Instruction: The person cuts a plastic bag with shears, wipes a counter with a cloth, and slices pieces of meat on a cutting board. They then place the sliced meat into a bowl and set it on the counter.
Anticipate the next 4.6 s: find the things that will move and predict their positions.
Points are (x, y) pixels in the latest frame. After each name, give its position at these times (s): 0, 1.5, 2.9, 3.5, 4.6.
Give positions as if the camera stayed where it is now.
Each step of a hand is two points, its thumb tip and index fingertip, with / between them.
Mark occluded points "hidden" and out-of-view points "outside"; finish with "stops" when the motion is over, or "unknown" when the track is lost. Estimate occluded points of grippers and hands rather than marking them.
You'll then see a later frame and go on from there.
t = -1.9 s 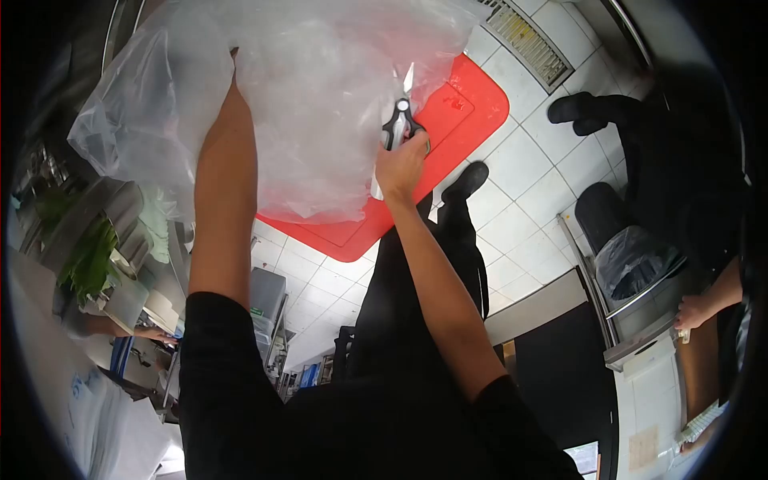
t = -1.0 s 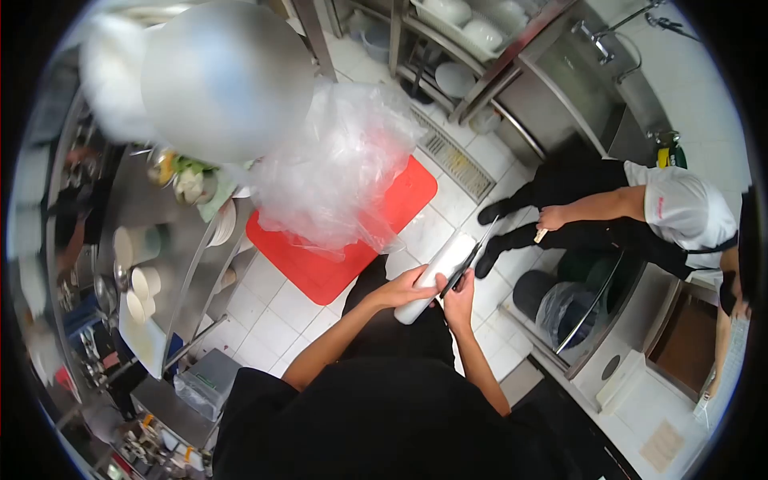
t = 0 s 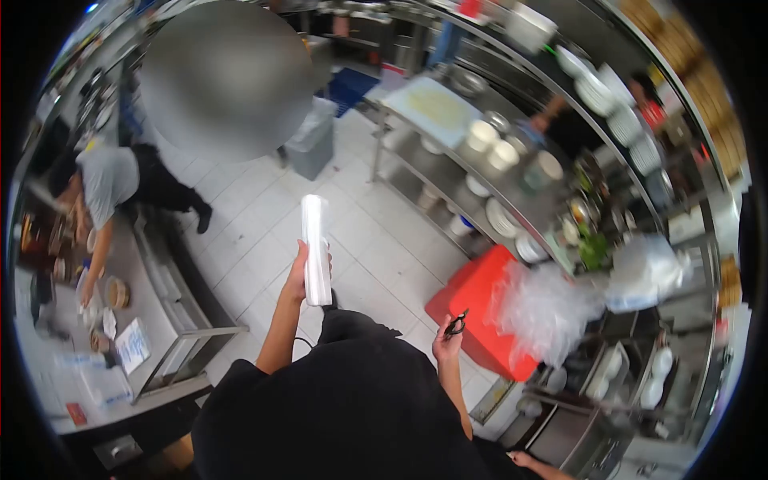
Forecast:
black-handled kitchen shears: (457, 323) (172, 120) (199, 65) stops
white roll of plastic bags: (316, 250) (187, 131) (201, 70) (205, 60) (203, 61)
left hand: (300, 243)/(328, 252) (181, 113)/(184, 119) (194, 67)/(198, 60) (195, 57)/(200, 49) (194, 36)/(195, 37)
right hand: (461, 322)/(456, 317) (180, 119)/(184, 112) (248, 34)/(252, 30) (244, 51)/(243, 52) (182, 56)/(185, 58)

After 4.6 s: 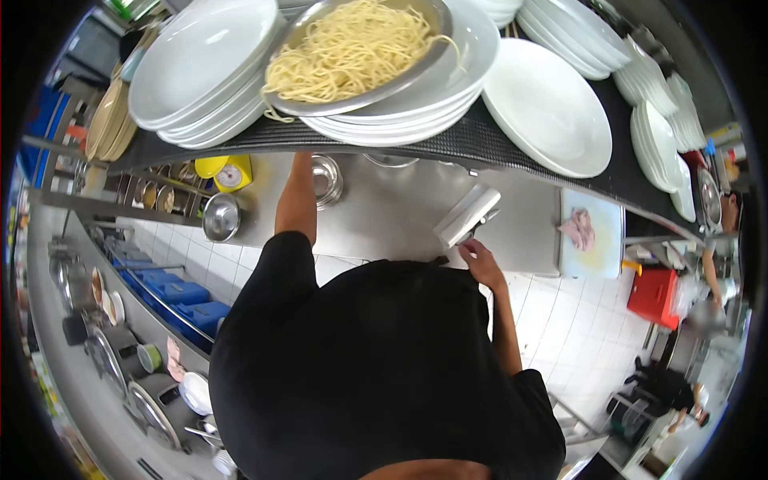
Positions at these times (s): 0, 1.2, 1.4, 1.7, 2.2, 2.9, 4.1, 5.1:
pink cloth: (578, 228) (574, 227) (535, 229) (416, 204) (371, 219) (320, 153) (386, 202) (386, 202)
steel bowl: (221, 217) (216, 239) (218, 246) (216, 217) stops
stack of small steel bowls: (322, 181) (322, 181) (322, 181) (322, 181) (322, 181) (220, 307) (302, 203) (302, 203)
left hand: (304, 123)/(306, 124) (227, 262)/(229, 263) (227, 262)/(229, 258) (219, 235)/(223, 234) (306, 197)/(313, 199) (230, 325)/(233, 319) (313, 219)/(320, 221) (492, 222)/(503, 201)
right hand: (461, 248)/(463, 245) (574, 230)/(577, 227) (546, 234)/(545, 230) (429, 217)/(437, 201) (365, 232)/(373, 211) (311, 151)/(310, 140) (472, 293)/(467, 287) (622, 276)/(626, 272)

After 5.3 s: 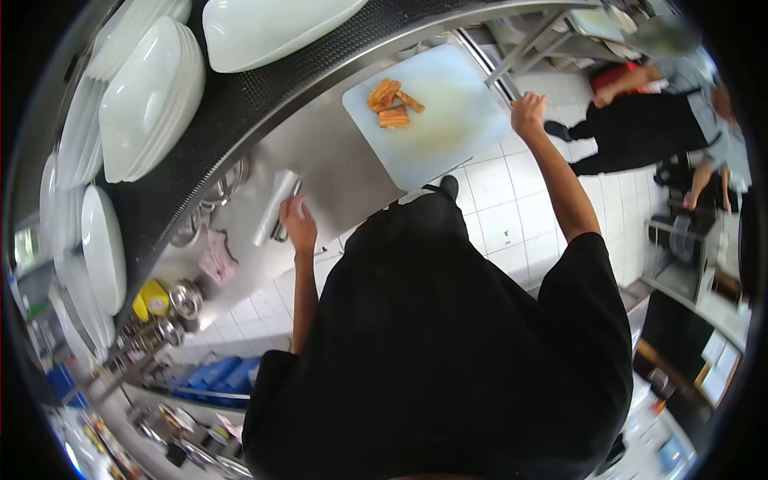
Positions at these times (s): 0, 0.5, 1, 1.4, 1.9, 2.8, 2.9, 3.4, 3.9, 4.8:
white paper bowl: (310, 83) (310, 83) (310, 83) (315, 102) (322, 131) (338, 147) stops
yellow-handled knife: (520, 104) (522, 94) (540, 108) (501, 117) (454, 112) (443, 127) (439, 129) (433, 130) (418, 126) (429, 120)
browned piece of meat: (394, 118) (402, 122) (409, 126) stops
left hand: (305, 203)/(303, 194) (397, 143)/(393, 132) (416, 140)/(394, 125) (324, 98)/(309, 94) (341, 150)/(325, 148) (416, 144)/(398, 137) (416, 142)/(397, 135) (415, 142)/(406, 138) (412, 143)/(402, 138) (419, 138)/(397, 130)
right hand: (518, 111)/(524, 101) (533, 107)/(536, 110) (576, 120)/(582, 116) (537, 135)/(542, 128) (496, 119)/(499, 109) (481, 137)/(486, 128) (475, 137)/(481, 128) (471, 141)/(473, 132) (451, 135)/(456, 127) (465, 132)/(471, 122)

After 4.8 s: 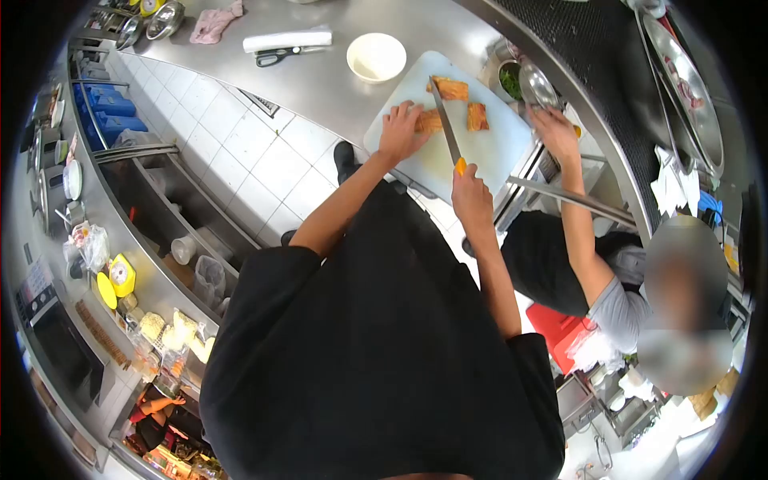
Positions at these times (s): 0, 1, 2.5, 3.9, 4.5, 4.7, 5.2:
yellow-handled knife: (449, 133) (444, 137) (492, 173) (485, 155) (497, 181) (487, 151) (491, 188)
browned piece of meat: (478, 116) (478, 116) (510, 159) (512, 158) (516, 152) (517, 153) (509, 155)
left hand: (425, 134)/(423, 110) (432, 129)/(428, 114) (471, 155)/(479, 138) (467, 157)/(474, 140) (481, 152)/(486, 138) (481, 153)/(486, 138) (468, 155)/(478, 130)
right hand: (455, 172)/(468, 175) (453, 172)/(464, 173) (482, 208)/(490, 216) (482, 190)/(493, 196) (494, 213)/(501, 219) (482, 186)/(490, 192) (485, 220)/(494, 226)

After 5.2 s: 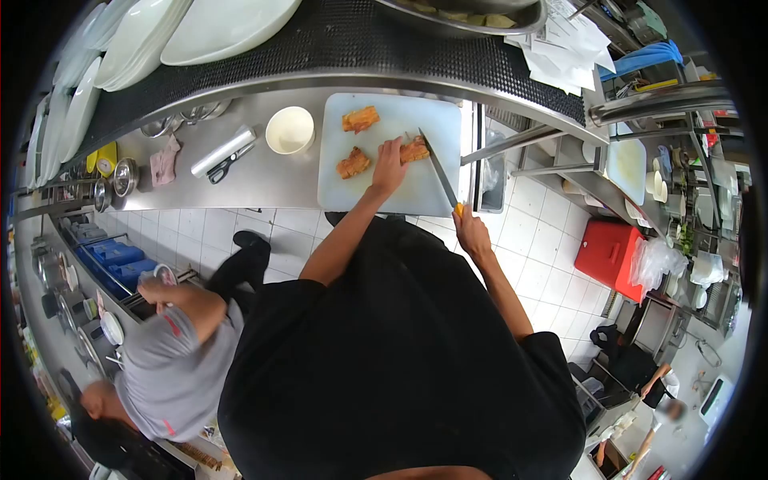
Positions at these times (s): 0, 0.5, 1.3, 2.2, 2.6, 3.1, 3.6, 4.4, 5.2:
yellow-handled knife: (444, 181) (395, 183) (458, 182) (435, 179) (435, 190) (424, 184) (433, 192) (421, 177) (443, 183)
browned piece of meat: (414, 150) (354, 163) hidden hidden hidden hidden hidden hidden hidden
browned piece of meat: (361, 116) (361, 116) (398, 118) (422, 165) (422, 163) (422, 162) stops
left hand: (408, 164)/(401, 138) (356, 178)/(344, 160) (401, 132)/(393, 110) (417, 179)/(409, 158) (414, 177)/(411, 162) (408, 176)/(406, 162) (407, 167)/(405, 163) (407, 166)/(405, 159) (425, 171)/(420, 154)
right hand: (454, 212)/(467, 212) (419, 216)/(432, 211) (465, 214)/(478, 216) (442, 216)/(455, 219) (444, 225)/(457, 225) (436, 219)/(449, 221) (445, 228)/(458, 228) (431, 210)/(444, 211) (455, 219)/(468, 221)

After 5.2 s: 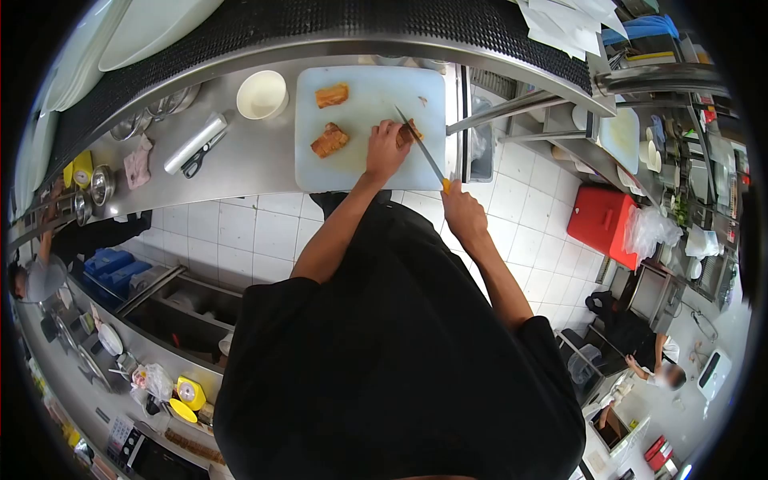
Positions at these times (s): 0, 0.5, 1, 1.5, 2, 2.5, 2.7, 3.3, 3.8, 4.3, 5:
yellow-handled knife: (428, 156) (427, 145) (434, 169) (376, 164) (409, 165) (444, 178) (450, 177) (440, 161) (417, 165) (411, 152) (420, 151)
browned piece of meat: (409, 131) (404, 135) (399, 134) (324, 142) hidden hidden hidden hidden hidden hidden hidden
browned piece of meat: (331, 95) (331, 95) (331, 95) (331, 95) (331, 95) (398, 101) (400, 114) (404, 140) stops
left hand: (408, 144)/(402, 126) (407, 145)/(396, 119) (394, 149)/(383, 124) (324, 157)/(309, 137) (323, 130)/(308, 107) (402, 105)/(402, 85) (411, 126)/(404, 106) (395, 151)/(400, 126) (392, 158)/(388, 140) (391, 158)/(385, 140) (398, 157)/(390, 133)
right hand: (443, 194)/(457, 195) (441, 181)/(455, 182) (446, 207)/(458, 206) (405, 199)/(418, 190) (429, 204)/(443, 200) (452, 217)/(462, 219) (456, 214)/(466, 218) (444, 202)/(457, 207) (429, 204)/(442, 207) (421, 195)/(435, 196) (429, 190)/(443, 193)

